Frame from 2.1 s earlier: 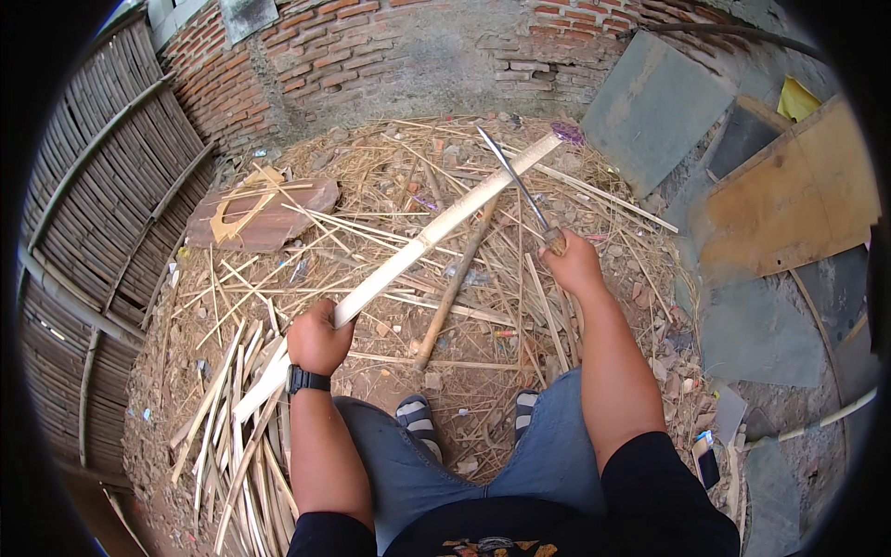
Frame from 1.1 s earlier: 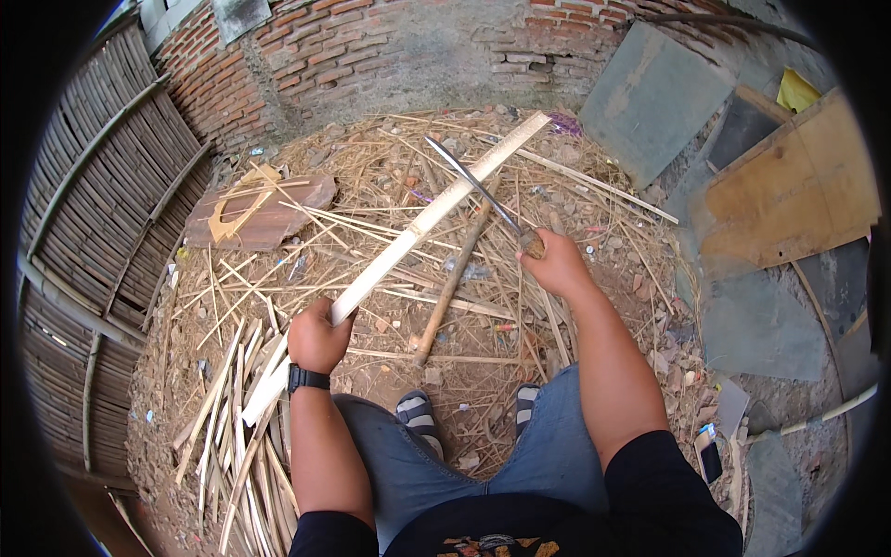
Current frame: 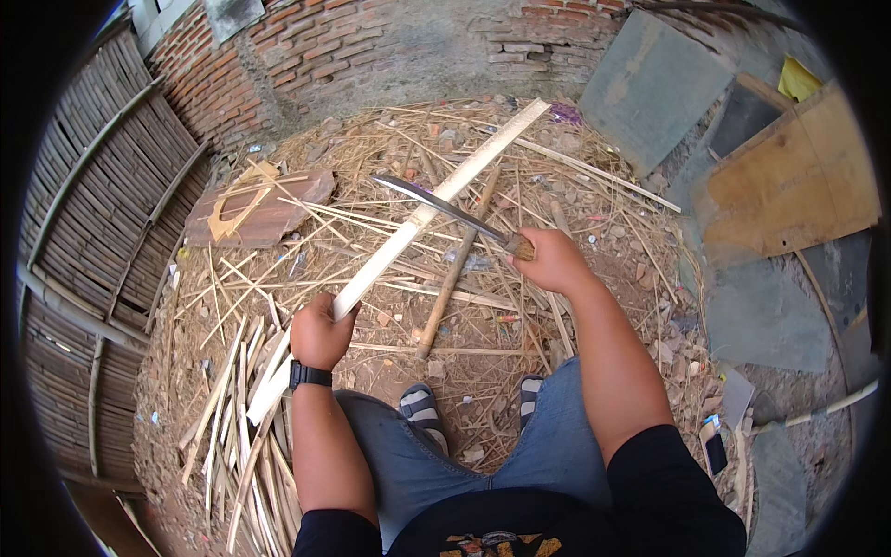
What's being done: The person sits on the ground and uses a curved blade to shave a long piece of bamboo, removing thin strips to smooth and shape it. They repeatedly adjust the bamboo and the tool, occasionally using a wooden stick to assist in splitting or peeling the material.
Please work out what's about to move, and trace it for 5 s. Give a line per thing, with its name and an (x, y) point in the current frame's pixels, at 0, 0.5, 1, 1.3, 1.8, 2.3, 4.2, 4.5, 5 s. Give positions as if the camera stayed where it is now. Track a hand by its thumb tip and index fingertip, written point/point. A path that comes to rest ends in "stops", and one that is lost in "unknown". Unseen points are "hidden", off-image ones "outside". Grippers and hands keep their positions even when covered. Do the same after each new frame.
curved machete with wooden handle: (455, 212) (452, 215) (508, 174) (436, 224) (434, 225) (423, 244) (515, 173) (454, 204) (478, 185)
right hand: (511, 260)/(517, 240) (512, 257)/(519, 240) (527, 240)/(534, 225) (507, 259)/(514, 240) (510, 258)/(516, 242) (506, 267)/(508, 250) (539, 240)/(551, 223) (514, 255)/(520, 232) (518, 247)/(531, 225)

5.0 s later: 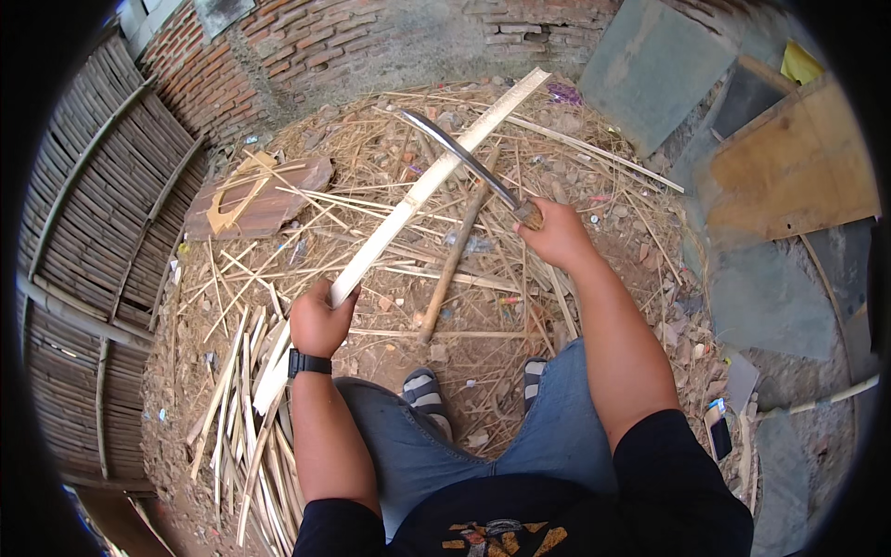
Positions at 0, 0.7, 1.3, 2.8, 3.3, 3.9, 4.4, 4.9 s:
long pale bamboo slat: (401, 216) (401, 219) (410, 225) stops
curved machete with wooden handle: (475, 166) (448, 188) (484, 175) (498, 166) (483, 175) (475, 173) (472, 175) (471, 180)
right hand: (517, 228)/(530, 205) (505, 242)/(513, 219) (521, 236)/(528, 216) (531, 226)/(543, 213) (527, 232)/(536, 208) (523, 230)/(532, 206) stops

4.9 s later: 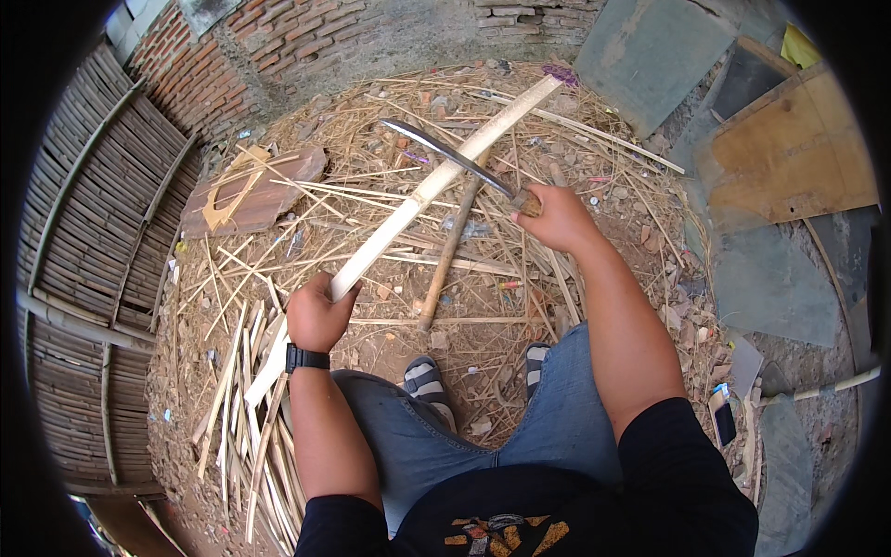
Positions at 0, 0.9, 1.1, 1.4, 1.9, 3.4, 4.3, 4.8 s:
curved machete with wooden handle: (465, 163) (487, 154) (442, 175) (478, 158) (462, 172) (496, 139) (509, 125) (517, 125)
right hand: (516, 217)/(526, 194) (524, 212)/(536, 200) (506, 224)/(514, 203) (523, 215)/(531, 194) (515, 221)/(524, 196) (523, 207)/(535, 188) (529, 197)/(540, 187) (534, 194)/(548, 184)

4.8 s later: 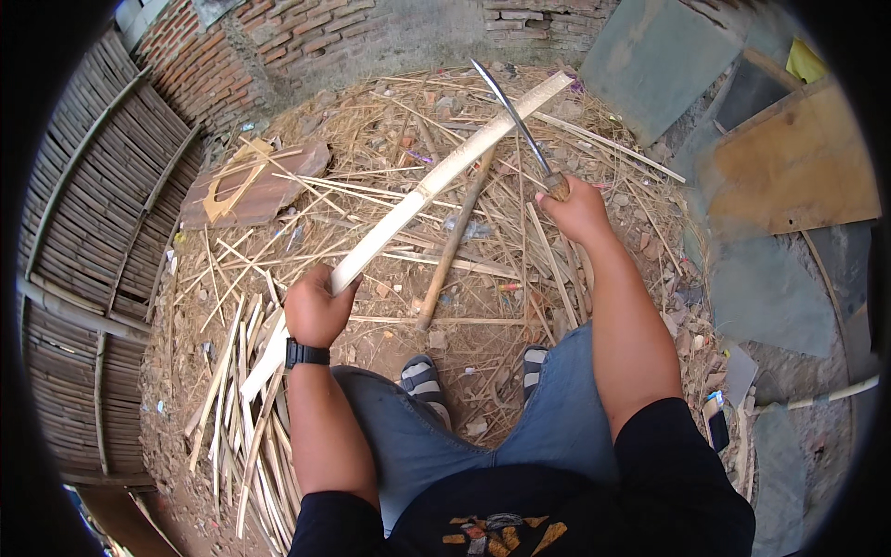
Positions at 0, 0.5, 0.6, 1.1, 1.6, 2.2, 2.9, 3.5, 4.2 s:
curved machete with wooden handle: (523, 128) (510, 133) (521, 126) (503, 141) (451, 175) (462, 160) (464, 159) (461, 160) (463, 168)
right hand: (538, 197)/(552, 187) (535, 204)/(546, 189) (538, 198)/(550, 186) (533, 208)/(545, 191) (511, 226)/(520, 196) (512, 219)/(523, 195) (508, 225)/(520, 199) (505, 228)/(515, 204) (514, 228)/(520, 203)

